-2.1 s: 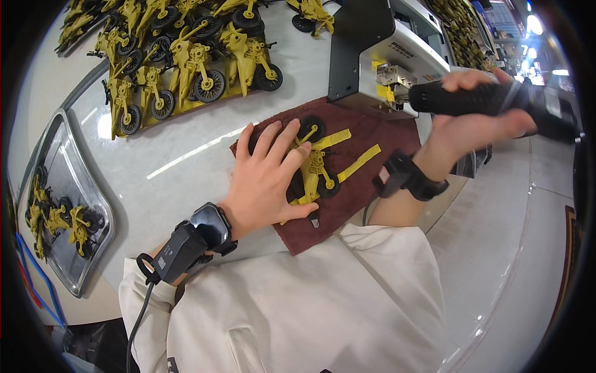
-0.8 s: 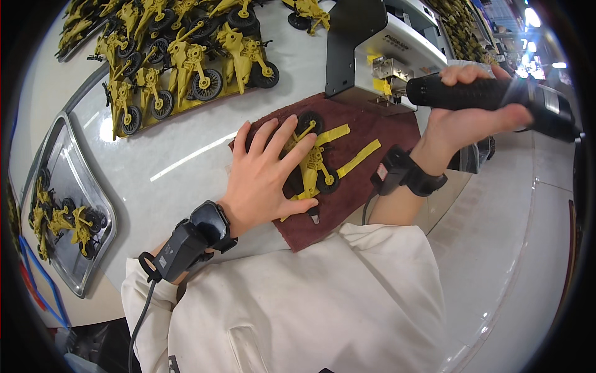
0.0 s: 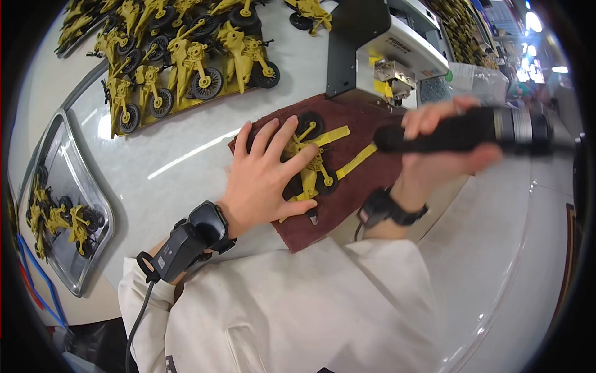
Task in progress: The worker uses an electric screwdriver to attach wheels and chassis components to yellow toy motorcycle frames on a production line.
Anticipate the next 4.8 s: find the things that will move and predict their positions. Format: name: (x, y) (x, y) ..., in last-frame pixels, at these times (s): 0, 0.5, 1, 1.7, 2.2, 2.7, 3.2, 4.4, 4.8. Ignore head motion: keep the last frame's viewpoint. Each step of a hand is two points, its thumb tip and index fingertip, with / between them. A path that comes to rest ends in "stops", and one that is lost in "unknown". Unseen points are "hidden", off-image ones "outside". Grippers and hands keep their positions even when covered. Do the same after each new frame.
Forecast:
black electric screwdriver: (466, 132) (465, 152) (447, 133) (437, 186) (440, 187) (437, 156) (436, 162) (425, 221) (418, 224)
left hand: (310, 201)/(313, 150) (312, 201)/(315, 146) (312, 199)/(314, 145) (300, 177)/(299, 168) (317, 188)/(315, 140) (313, 197)/(314, 141) (308, 201)/(312, 153) (311, 195)/(316, 148) (311, 200)/(317, 154)
right hand: (504, 179)/(458, 101) (504, 206)/(481, 115) (484, 164)/(451, 100) (498, 246)/(482, 139) (494, 248)/(478, 139) (481, 223)/(437, 100) (447, 233)/(412, 109) (425, 284)/(412, 169) (422, 280)/(403, 180)

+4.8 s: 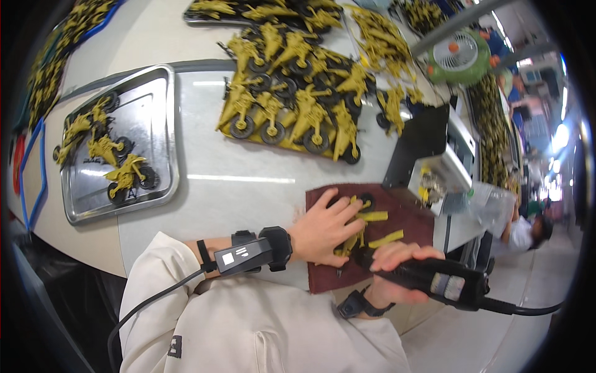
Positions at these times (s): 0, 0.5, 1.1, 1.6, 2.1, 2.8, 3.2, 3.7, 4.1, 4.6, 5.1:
black electric screwdriver: (426, 275) (454, 260) (449, 285) (481, 287) (491, 204) (449, 244) (446, 255) (441, 242) (483, 222) (443, 256) (437, 231)
yellow toy motorcycle: (352, 231) (125, 155) hidden hidden hidden hidden hidden hidden hidden hidden hidden
yellow toy motorcycle: (309, 117) (309, 117) (308, 115) (360, 232) (356, 231) stops
left hand: (343, 256)/(362, 223) (126, 169)/(124, 123) (292, 137)/(325, 100) (350, 258)/(375, 221) (352, 259)/(369, 210) (346, 258)/(366, 209) (344, 258)/(366, 209) (344, 257)/(363, 205) (344, 261)/(360, 207) (340, 256)/(359, 206) (342, 256)/(362, 207)
right hand: (423, 311)/(423, 248) (481, 280)/(475, 235) (472, 309)/(469, 263) (497, 324)/(511, 266) (514, 213)/(499, 179) (455, 291)/(457, 210) (465, 305)/(471, 226) (448, 286)/(445, 216) (516, 256)/(509, 205) (454, 310)/(460, 222) (441, 273)/(428, 196)

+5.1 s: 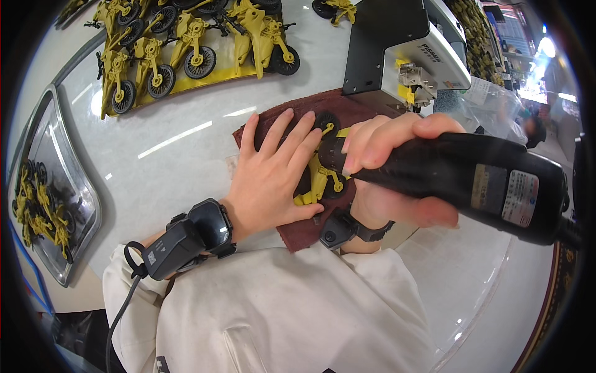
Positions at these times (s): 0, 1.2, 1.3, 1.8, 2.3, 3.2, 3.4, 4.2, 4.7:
black electric screwdriver: (447, 174) (465, 144) (457, 129) (488, 178) (472, 217) (457, 220) (514, 158) (433, 257) (426, 270)
right hand: (455, 242)/(422, 110) (501, 205)/(468, 84) (496, 170)/(442, 69) (515, 255)/(522, 137) (487, 285)/(501, 171) (450, 282)/(466, 183) (551, 216)/(546, 131) (428, 315)/(445, 215) (383, 319)/(422, 239)

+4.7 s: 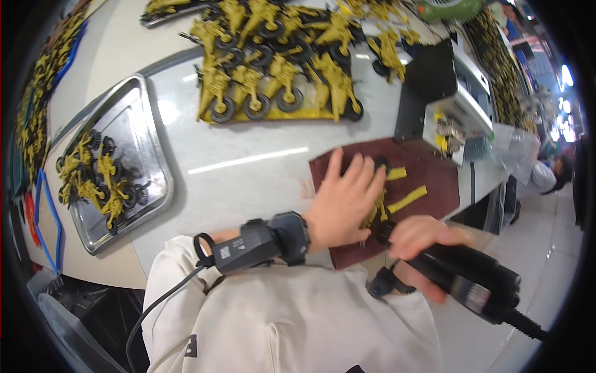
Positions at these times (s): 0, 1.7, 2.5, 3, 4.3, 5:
black electric screwdriver: (452, 266) (517, 163) (476, 198) (477, 200) (488, 211) (462, 168)
yellow toy motorcycle: (213, 89) (371, 191) (370, 194) stops
right hand: (416, 315)/(449, 237) (517, 143)/(527, 131) (490, 228)/(484, 152) (463, 230)/(471, 163) (502, 232)/(499, 167) (440, 180)/(444, 125)

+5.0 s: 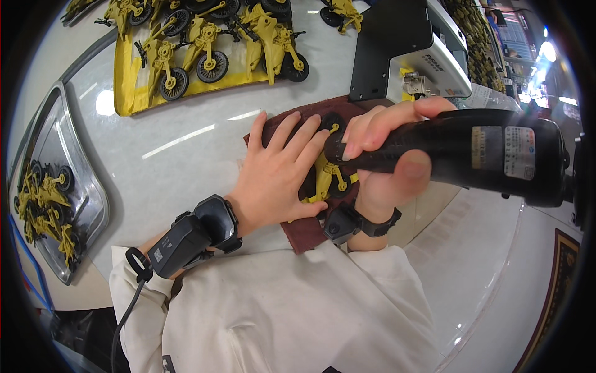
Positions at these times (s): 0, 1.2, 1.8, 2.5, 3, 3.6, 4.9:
black electric screwdriver: (447, 149) (463, 134) (453, 112) (504, 134) (456, 224) (450, 225) (446, 232)
right hand: (416, 169)/(418, 87) (476, 138)/(458, 78) (456, 120)/(440, 68) (526, 126)/(514, 97) (448, 265)/(476, 182) (479, 271)/(492, 189) (467, 282)/(482, 195)

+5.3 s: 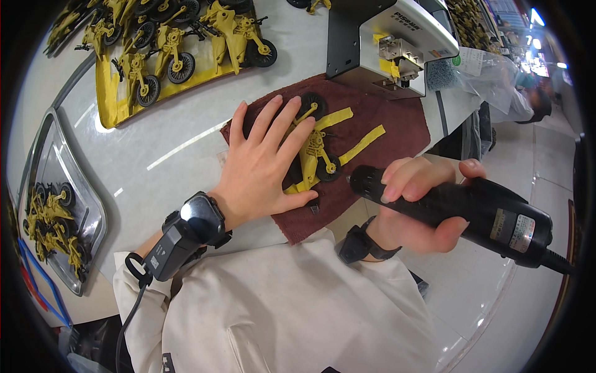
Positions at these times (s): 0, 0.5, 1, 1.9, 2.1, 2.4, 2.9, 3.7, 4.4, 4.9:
black electric screwdriver: (452, 207) (445, 197) (457, 185) (434, 250) (421, 259) (399, 278) (467, 161) (411, 73) (417, 66) (413, 62)
yellow toy motorcycle: (309, 150) (310, 150) (307, 148) (308, 151) (306, 155) (308, 155) (302, 153) (44, 224) hidden hidden
left hand: (308, 191)/(310, 121) (307, 191)/(310, 121) (307, 189)/(312, 121) (306, 188)/(309, 113) (306, 187)/(308, 115) (307, 187)/(309, 116) (317, 186)/(316, 110) (72, 208)/(41, 185) (87, 168)/(48, 129) (135, 112)/(129, 49)
right hand: (466, 253)/(476, 156) (448, 229)/(459, 145) (439, 226)/(464, 142) (400, 288)/(466, 180) (366, 262)/(432, 176) (356, 269)/(390, 185) (491, 160)/(486, 117) (382, 84)/(406, 67) (395, 89)/(428, 66) (506, 300)/(542, 256)

